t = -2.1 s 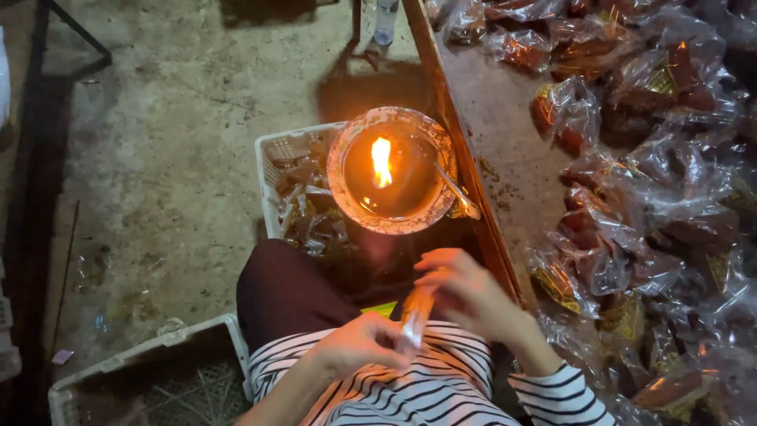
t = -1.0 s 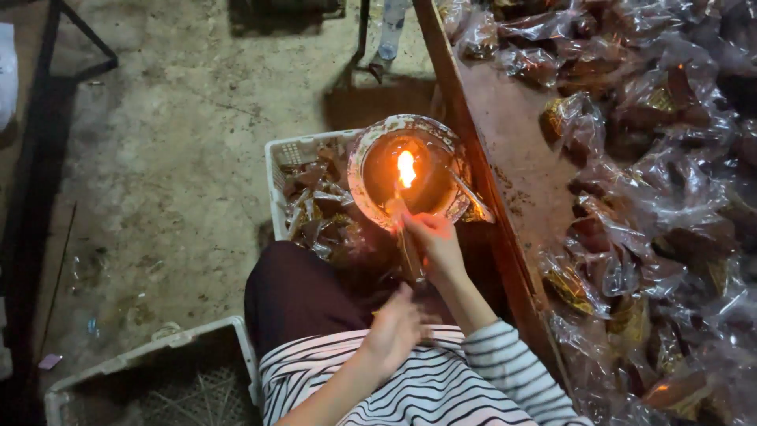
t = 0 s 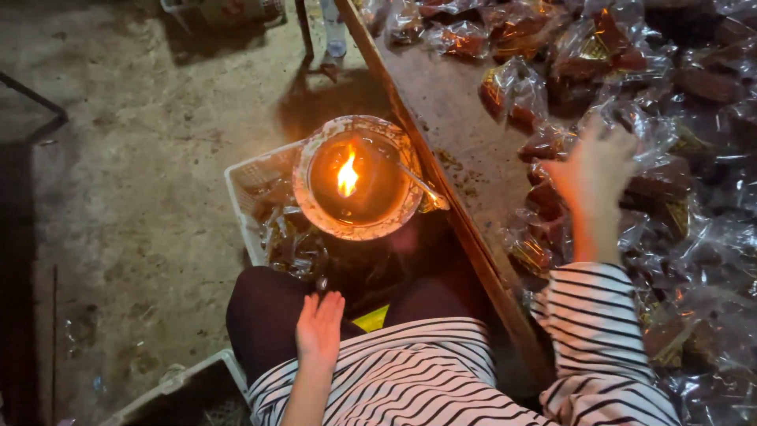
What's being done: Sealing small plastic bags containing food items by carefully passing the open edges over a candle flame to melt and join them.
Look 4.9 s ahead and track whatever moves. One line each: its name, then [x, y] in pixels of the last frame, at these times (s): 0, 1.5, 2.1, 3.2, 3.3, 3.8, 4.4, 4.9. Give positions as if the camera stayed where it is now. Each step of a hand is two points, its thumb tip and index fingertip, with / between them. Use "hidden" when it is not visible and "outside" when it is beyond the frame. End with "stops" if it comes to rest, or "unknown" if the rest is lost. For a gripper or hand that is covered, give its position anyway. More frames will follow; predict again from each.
clear plastic bag of brown food: hidden [374, 275] [379, 271] [419, 301] [411, 311] [397, 256] [370, 262] [353, 271]
left hand: [306, 298]/[316, 295] [346, 276]/[332, 274] [332, 283]/[321, 291] [403, 362]/[411, 344] [403, 372]/[402, 366] [393, 363]/[389, 375] [357, 283]/[393, 285] [336, 268]/[333, 233]
right hand: [535, 161]/[596, 118] [400, 293]/[387, 266] [417, 263]/[418, 257] [436, 269]/[452, 265] [420, 263]/[405, 263] [404, 228]/[400, 234] [352, 223]/[351, 242] [358, 274]/[377, 272]

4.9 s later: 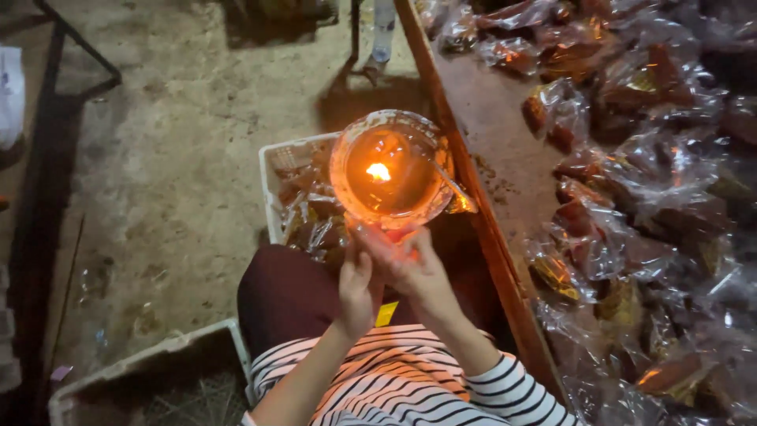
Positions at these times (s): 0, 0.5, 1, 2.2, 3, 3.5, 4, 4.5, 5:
clear plastic bag of brown food: [381, 254] [379, 307] hidden hidden hidden hidden hidden hidden hidden
clear plastic bag of brown food: [556, 114] [556, 114] [549, 107] [421, 232] [392, 303] [395, 294] [422, 237] [387, 249] [401, 249]
left hand: [366, 248]/[366, 217] [367, 289]/[394, 282] [333, 275]/[348, 270] [338, 204]/[335, 214] [401, 287]/[404, 286] [404, 304]/[421, 310] [343, 289]/[305, 224] [326, 240]/[314, 223] [413, 256]/[404, 258]
right hand: [387, 257]/[404, 259] [435, 229]/[459, 180] [505, 118]/[523, 117] [430, 249]/[428, 215] [401, 314]/[390, 277] [404, 310]/[398, 289] [414, 287]/[411, 248] [421, 275]/[431, 251] [410, 302]/[404, 233]

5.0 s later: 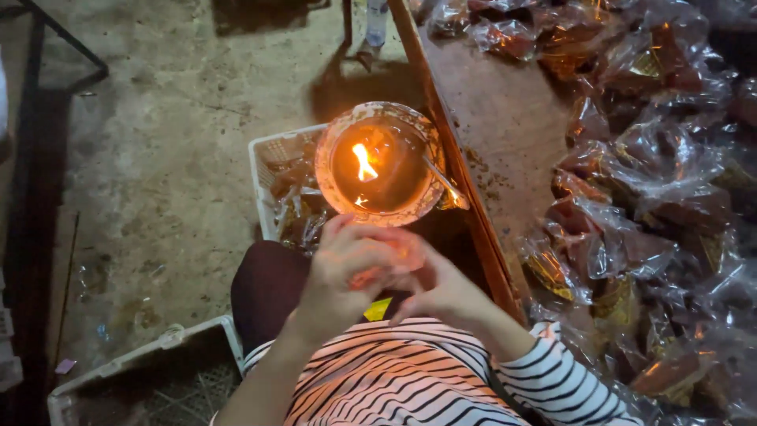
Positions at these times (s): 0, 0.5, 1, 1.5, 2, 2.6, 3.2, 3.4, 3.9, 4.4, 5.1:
clear plastic bag of brown food: [384, 260] [389, 249] [391, 250] [421, 251] [432, 267] [391, 299] [385, 212] [383, 212] [362, 245] [370, 299] hidden
clear plastic bag of brown food: [588, 120] [588, 120] [588, 120] [588, 120] [588, 120] [588, 120] [588, 120] [588, 120] [588, 120] [588, 120] [570, 114]
left hand: [397, 268]/[388, 270] [364, 235]/[363, 250] [394, 261]/[366, 229] [423, 271]/[415, 245] [397, 269]/[386, 277] [402, 348]/[398, 352] [402, 362]/[412, 356] [414, 328]/[429, 328] [341, 244]/[365, 214] [350, 279]/[369, 272] [354, 267]/[348, 259]
right hand: [398, 311]/[392, 237] [413, 278]/[413, 252] [428, 247]/[429, 255] [459, 235]/[441, 244] [465, 266]/[492, 275] [386, 334]/[379, 310] [382, 198]/[379, 202] [377, 196]/[382, 209] [367, 261]/[397, 273] [459, 179]/[468, 167] [561, 135]/[580, 122]

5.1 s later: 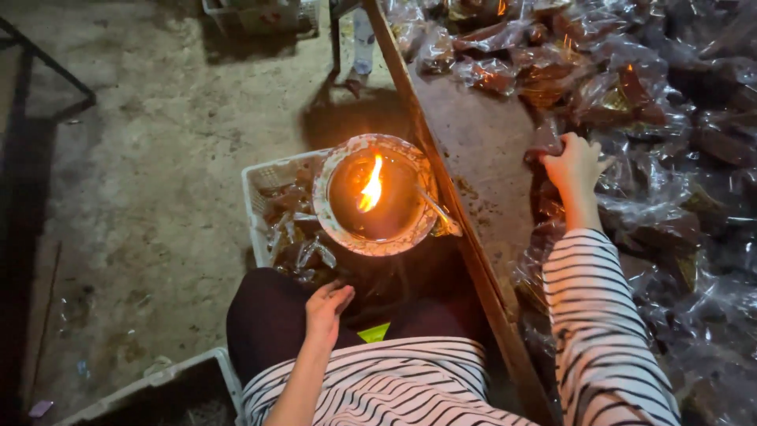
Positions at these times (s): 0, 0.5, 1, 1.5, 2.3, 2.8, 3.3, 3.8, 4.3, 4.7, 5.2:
clear plastic bag of brown food: [548, 138] [466, 205] [374, 256] [370, 282] [357, 265] [385, 273] [415, 289] [396, 346] [384, 247] [385, 246] [366, 277]
left hand: [348, 290]/[342, 282] [384, 328]/[376, 281] [339, 235]/[317, 234] [367, 246]/[335, 271] [373, 302]/[312, 258] [377, 286]/[364, 275] [391, 327]/[370, 333] [404, 376]/[399, 379] outside [414, 369]/[439, 375] [345, 265]/[355, 249]
right hand: [541, 158]/[558, 145] [492, 228]/[490, 210] [385, 284]/[391, 262] [368, 298]/[356, 278] [410, 256]/[413, 271] [404, 281]/[411, 274] [433, 278]/[457, 284] [399, 357]/[375, 330] [378, 238]/[382, 245] [377, 222]/[378, 232] [374, 280]/[388, 294]

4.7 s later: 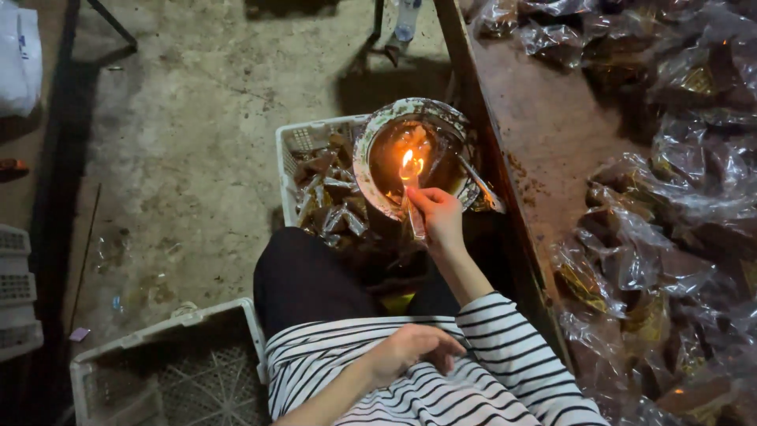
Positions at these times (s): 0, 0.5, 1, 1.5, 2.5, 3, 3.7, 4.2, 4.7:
clear plastic bag of brown food: [414, 215] [394, 243] [431, 295] hidden hidden hidden hidden hidden hidden
clear plastic bag of brown food: [623, 176] [623, 176] [623, 176] [630, 175] [417, 234] [408, 232] [408, 236] [429, 238] [429, 230]
left hand: [436, 337]/[459, 346] [378, 226]/[388, 212] [412, 275]/[429, 262] [306, 264]/[307, 254] [425, 254]/[410, 230] [361, 240]/[350, 217] [410, 250]/[379, 221] [400, 201]/[406, 213] [402, 203]/[379, 216]
right hand: [410, 188]/[410, 199] [404, 245]/[417, 261] [424, 244]/[431, 220] [616, 195]/[640, 148] [423, 274]/[429, 220] [422, 265]/[427, 234] [427, 256]/[437, 241] [452, 249]/[447, 238] [468, 231]/[466, 223]

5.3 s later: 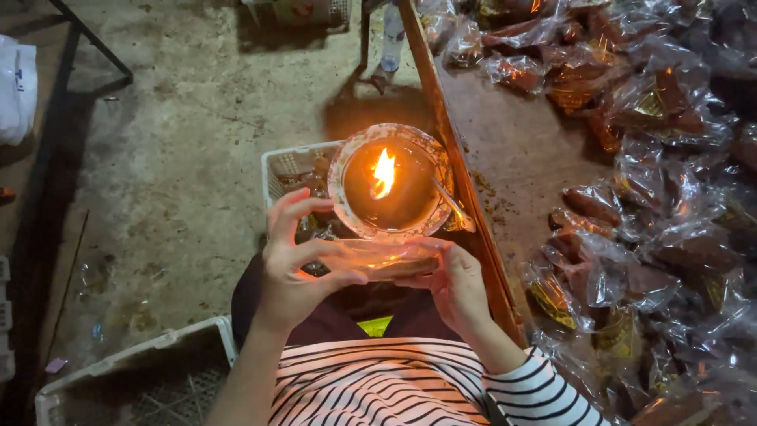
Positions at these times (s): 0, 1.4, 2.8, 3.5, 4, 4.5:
clear plastic bag of brown food: [381, 258] [386, 253] [415, 274] [394, 244] [386, 259] [369, 261]
left hand: [361, 258]/[343, 256] [393, 280]/[359, 223] [403, 335]/[407, 328] [422, 399]/[432, 391] [372, 300]/[408, 297] [366, 245]/[345, 240]
right hand: [453, 244]/[423, 244] [455, 258]/[439, 267] [441, 236]/[439, 225] [396, 229]/[390, 238] [378, 228]/[386, 241] [379, 252]/[388, 252]

